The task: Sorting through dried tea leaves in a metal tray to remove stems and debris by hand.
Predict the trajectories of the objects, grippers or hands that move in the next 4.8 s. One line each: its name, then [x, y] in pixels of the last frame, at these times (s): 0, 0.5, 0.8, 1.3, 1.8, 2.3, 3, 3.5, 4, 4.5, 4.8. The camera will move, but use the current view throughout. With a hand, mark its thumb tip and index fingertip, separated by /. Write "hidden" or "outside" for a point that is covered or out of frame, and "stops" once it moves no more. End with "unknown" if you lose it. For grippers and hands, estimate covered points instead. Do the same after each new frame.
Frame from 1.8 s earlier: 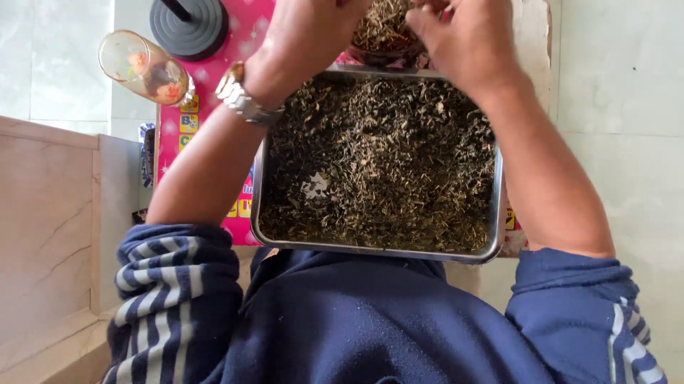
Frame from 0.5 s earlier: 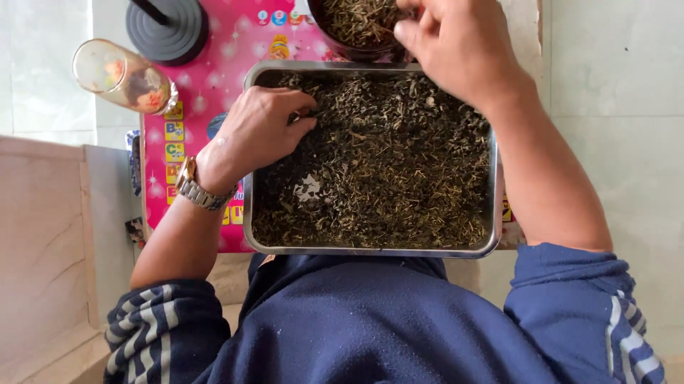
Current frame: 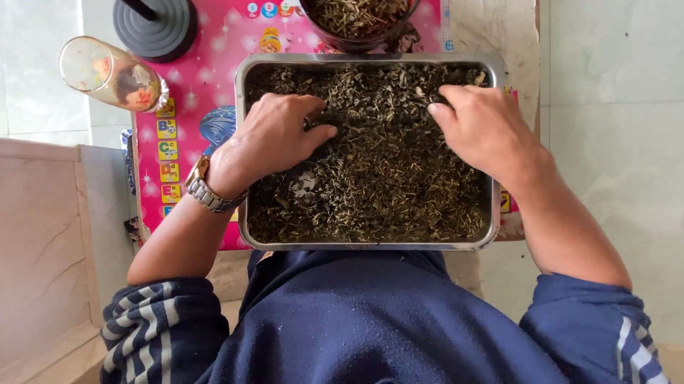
pile of dried tea leaves: [369, 153] [365, 144] [366, 153] [365, 157] [359, 155] stops
left hand: [330, 129]/[323, 108] [335, 147]/[336, 128] [298, 134]/[313, 107] [328, 154]/[343, 122] [307, 126]/[312, 123] [305, 110]/[308, 112] [307, 113]/[310, 115] [310, 115]/[310, 115] [309, 114]/[310, 115] [309, 115]/[311, 115] [329, 142]/[330, 139]
right hand: [435, 103]/[440, 95] [379, 108]/[362, 85] [419, 121]/[394, 90] [375, 129]/[358, 109] [345, 115]/[355, 118] [357, 121]/[358, 116] [365, 125]/[370, 119] [372, 115]/[360, 110] [373, 137]/[369, 131] [368, 127]/[367, 120] [376, 109]/[378, 99]

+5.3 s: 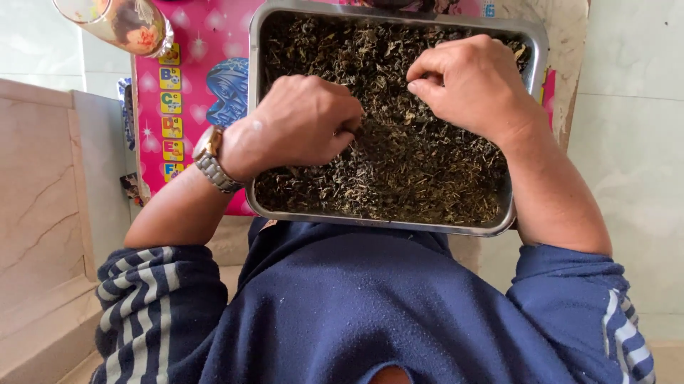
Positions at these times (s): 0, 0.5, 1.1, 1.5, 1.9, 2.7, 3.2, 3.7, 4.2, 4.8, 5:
pile of dried tea leaves: [385, 126] [381, 123] [385, 122] [384, 122] [382, 120] [381, 121] [380, 122] [376, 124] [371, 127] [374, 131] [378, 131]
left hand: [341, 128]/[336, 132] [326, 125]/[335, 130] [349, 75]/[359, 80] [355, 79]/[360, 77] [354, 77]/[360, 77] [354, 80]/[360, 79] [357, 78]/[362, 76] [353, 77]/[359, 78] [340, 93]/[358, 85] [355, 111]/[352, 101] [358, 113]/[357, 97]
right hand: [412, 79]/[408, 75] [388, 111]/[380, 104] [418, 90]/[410, 91] [408, 108]/[407, 109] [419, 75]/[424, 80] [419, 72]/[420, 76] [422, 67]/[423, 70] outside [389, 111]/[394, 105] [384, 99]/[384, 95] [394, 61]/[392, 57]

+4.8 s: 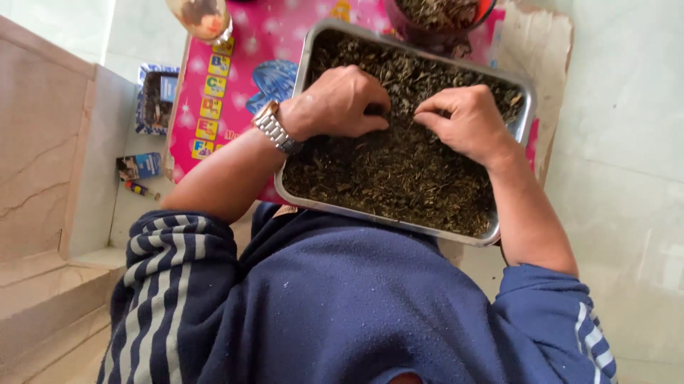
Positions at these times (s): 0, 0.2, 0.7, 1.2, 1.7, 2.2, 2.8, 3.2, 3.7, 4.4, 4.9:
pile of dried tea leaves: [398, 141] [402, 141] [408, 136] [408, 136] [408, 136] [408, 136] [408, 136] [408, 136] [408, 136] [409, 136] [415, 138]
left hand: [385, 121]/[383, 113] [386, 123]/[386, 111] [319, 123]/[320, 89] [195, 209]/[181, 223] [205, 209]/[190, 222] [204, 177]/[196, 190] [233, 208]/[232, 217] [134, 192]/[137, 205] [292, 176]/[300, 144] [376, 158]/[408, 109] [398, 118]/[407, 111]
right hand: [411, 115]/[412, 111] [427, 85]/[426, 81] [515, 97]/[532, 63] [520, 272]/[515, 280] [343, 323]/[343, 321] [353, 321]/[354, 322] [370, 308]/[371, 311] [455, 284]/[460, 291] [535, 184]/[551, 166] [414, 166]/[409, 130] [445, 132]/[443, 106]

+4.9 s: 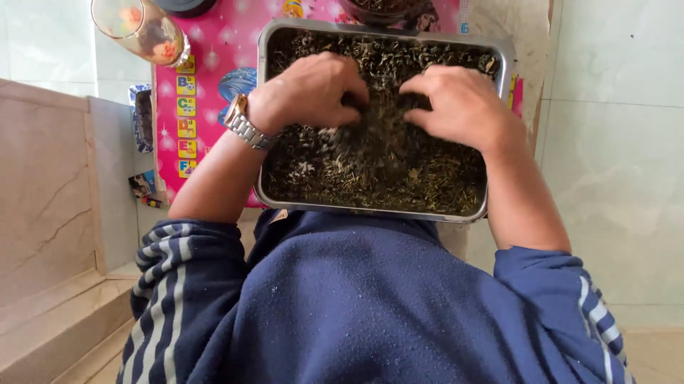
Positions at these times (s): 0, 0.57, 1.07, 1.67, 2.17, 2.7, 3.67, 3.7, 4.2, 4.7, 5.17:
left hand: [354, 107]/[364, 97] [334, 63]/[339, 63] [337, 75]/[333, 72] [331, 81]/[329, 80] [333, 83]/[330, 84] [333, 84]/[335, 82] [337, 124]/[351, 129] [336, 129]/[351, 134] [346, 125]/[343, 124] [344, 106]/[342, 110] [344, 85]/[339, 90]
right hand: [407, 113]/[403, 84] [428, 204]/[411, 206] [453, 98]/[448, 89] [392, 114]/[390, 115] [403, 105]/[393, 100] [475, 121]/[465, 114] [434, 113]/[428, 100] [438, 114]/[431, 102] [467, 152]/[464, 146] [416, 131]/[420, 139] [353, 118]/[353, 110]

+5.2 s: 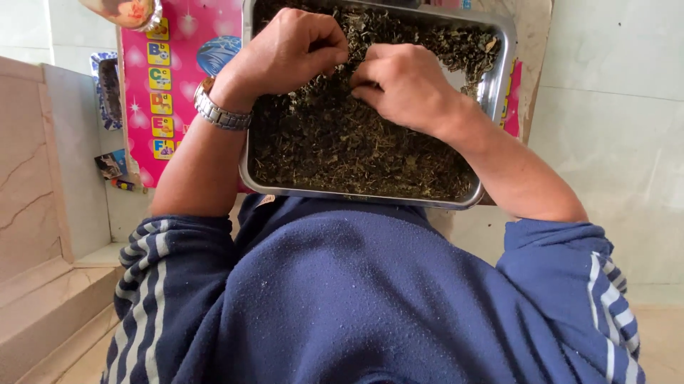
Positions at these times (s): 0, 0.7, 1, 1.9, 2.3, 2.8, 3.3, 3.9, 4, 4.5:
left hand: [344, 54]/[338, 61] outside/[336, 12] outside/[325, 15] [345, 80]/[372, 57] [330, 138]/[339, 116] [325, 129]/[330, 116] [323, 127]/[324, 114] stops
right hand: [351, 93]/[352, 84] [398, 47]/[401, 47] [404, 13]/[410, 9] [403, 91]/[394, 43] [407, 125]/[400, 105] [378, 69]/[382, 70] [394, 76]/[397, 71] [405, 68]/[398, 62] [401, 67]/[394, 59] [378, 70]/[378, 71]

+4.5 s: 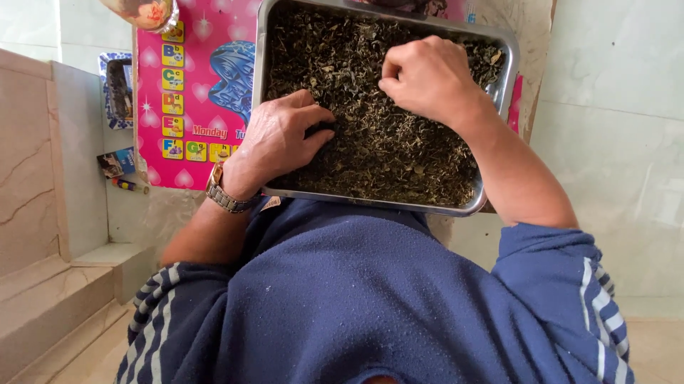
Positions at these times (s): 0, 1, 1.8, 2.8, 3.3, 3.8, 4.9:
left hand: [331, 131]/[331, 118] [331, 131]/[330, 119] [330, 130]/[330, 119] [327, 133]/[328, 119] [329, 133]/[330, 119] [279, 72]/[295, 62] [372, 102]/[388, 64]
right hand: [384, 78]/[385, 79] [413, 93]/[404, 104] [429, 73]/[426, 75] [440, 4]/[439, 11] [430, 40]/[423, 36] [419, 88]/[411, 88] [406, 108]/[410, 38]

